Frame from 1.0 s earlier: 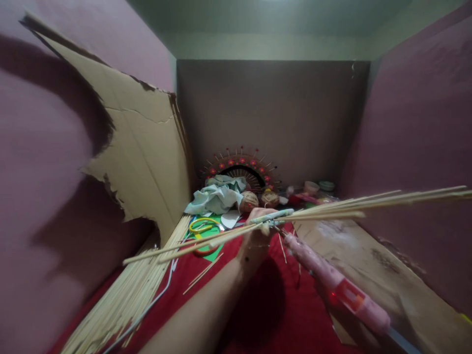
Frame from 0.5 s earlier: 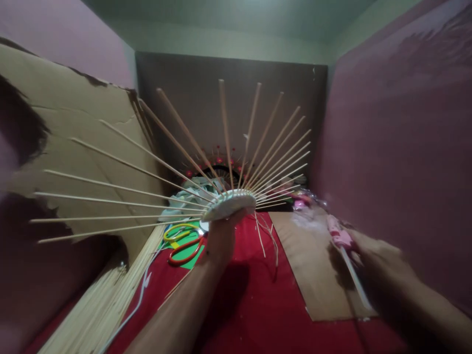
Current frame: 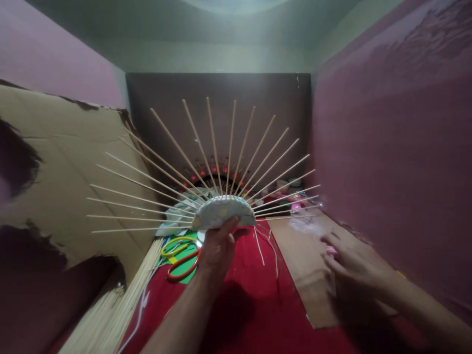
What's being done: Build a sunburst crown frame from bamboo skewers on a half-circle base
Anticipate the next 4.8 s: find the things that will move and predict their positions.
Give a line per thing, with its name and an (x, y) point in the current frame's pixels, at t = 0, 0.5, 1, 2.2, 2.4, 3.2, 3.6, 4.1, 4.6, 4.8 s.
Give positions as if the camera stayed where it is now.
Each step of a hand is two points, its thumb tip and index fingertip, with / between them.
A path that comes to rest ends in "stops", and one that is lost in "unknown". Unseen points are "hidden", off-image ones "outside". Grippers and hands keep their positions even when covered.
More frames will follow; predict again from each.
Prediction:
half-circle base with radiating bamboo skewers: (223, 213) (232, 216) (240, 224) (250, 239) (250, 234) (232, 220) (246, 219) (273, 212) (269, 221) (269, 222)
pink hot glue gun: (339, 256) (353, 257) stops
left hand: (236, 217)/(231, 209) (244, 222)/(241, 215) (260, 235)/(264, 228) (270, 238)/(272, 230) (264, 236)/(262, 228) (240, 218)/(241, 218) (257, 227)/(259, 236) (255, 224)/(250, 229) (239, 215)/(240, 221) (238, 214)/(238, 220)
right hand: (322, 253)/(316, 242) (286, 228)/(277, 238) (278, 223)/(275, 235) (285, 237)/(281, 249) (273, 233)/(270, 244) (257, 238)/(255, 238) (256, 220)/(252, 239) (277, 213)/(274, 206) (275, 222)/(270, 214) (275, 224)/(271, 218)

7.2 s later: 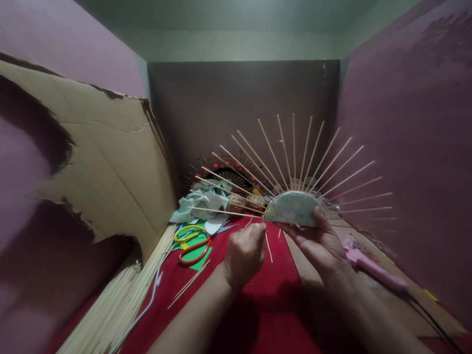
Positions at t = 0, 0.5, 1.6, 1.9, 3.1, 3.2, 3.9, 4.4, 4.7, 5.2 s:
half-circle base with radiating bamboo skewers: (294, 209) (291, 208) (279, 201) (285, 197) (295, 208) (293, 210) (296, 210) (289, 214) (288, 216) (292, 216)
short bamboo skewer piece: (187, 284) (187, 284) (187, 284) (187, 284) (194, 278) (193, 276) (193, 274) (212, 234) (270, 198) (269, 207)
left hand: (263, 233)/(268, 234) (263, 230)/(266, 232) (262, 218)/(259, 224) (273, 228)/(276, 232) (185, 276)/(185, 283) (187, 274)/(186, 284) (195, 273)/(190, 276) (211, 237)/(207, 235) (261, 201)/(252, 203) (264, 209)/(254, 210)
right hand: (312, 209)/(303, 199) (308, 208)/(299, 198) (281, 203)/(275, 197) (294, 193)/(276, 192) (299, 202)/(294, 194) (296, 203)/(293, 196) (304, 206)/(295, 203) (294, 212)/(287, 206) (290, 217)/(283, 210) (289, 219)/(286, 217)

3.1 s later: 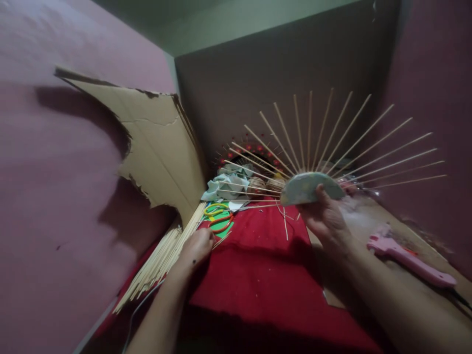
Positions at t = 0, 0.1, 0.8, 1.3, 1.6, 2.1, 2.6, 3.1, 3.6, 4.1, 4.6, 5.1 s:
half-circle base with radiating bamboo skewers: (312, 189) (309, 190) (311, 190) (303, 194) stops
short bamboo skewer piece: (217, 241) (216, 239) (216, 238) (219, 202) (259, 172) (267, 183) (267, 185) (263, 181) (262, 186) (261, 187) (270, 184) (271, 185)
left hand: (212, 240)/(212, 244) (213, 238)/(213, 245) (219, 238)/(215, 240) (223, 206)/(221, 205) (265, 177)/(257, 179) (272, 187)/(264, 188) (271, 186)/(261, 189) (270, 182)/(257, 187) (269, 186)/(259, 191) (266, 187)/(256, 193) (275, 184)/(268, 191) (275, 185)/(267, 191)
right hand: (316, 183)/(312, 175) (313, 184)/(310, 177) (319, 186)/(312, 183) (307, 192)/(302, 186) (301, 196)/(295, 190) (300, 197)/(296, 196) (303, 197)/(298, 195) (297, 205)/(306, 207) (302, 196)/(292, 191) (305, 195)/(295, 187) (300, 198)/(290, 191) (300, 199)/(291, 192)

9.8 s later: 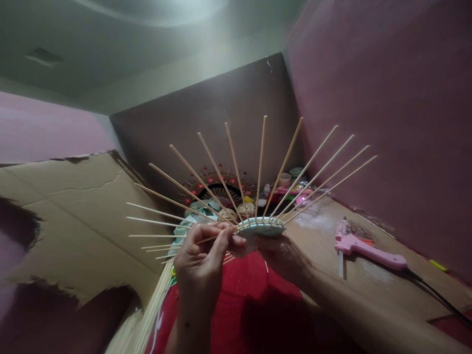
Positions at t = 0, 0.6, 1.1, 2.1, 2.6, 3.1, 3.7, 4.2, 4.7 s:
short bamboo skewer piece: (218, 237) (221, 238) (221, 239) (225, 240) (225, 240) (233, 239) (234, 240) (238, 237) (241, 240)
left hand: (231, 226)/(226, 236) (234, 227)/(229, 235) (233, 228)/(230, 236) (240, 229)/(234, 236) (242, 231)/(236, 236) (251, 229)/(247, 239) (252, 230)/(248, 241) (255, 231)/(250, 238) (259, 232)/(252, 239)

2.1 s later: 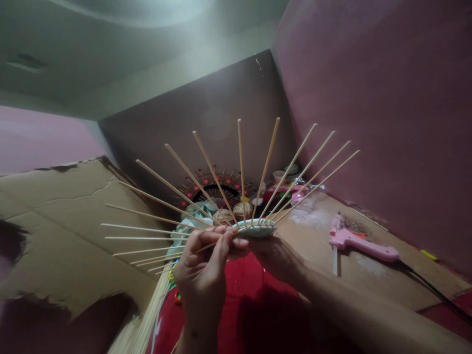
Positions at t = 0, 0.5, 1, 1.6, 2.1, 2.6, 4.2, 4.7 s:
short bamboo skewer piece: (215, 244) (213, 244) (221, 243) (223, 244) (227, 241) (230, 243) (236, 243) (237, 243)
left hand: (230, 231)/(224, 239) (231, 233)/(225, 239) (240, 232)/(236, 242) (241, 233)/(237, 243) (244, 233)/(239, 240) (248, 233)/(242, 241) (255, 234)/(249, 241) (255, 234)/(250, 242)

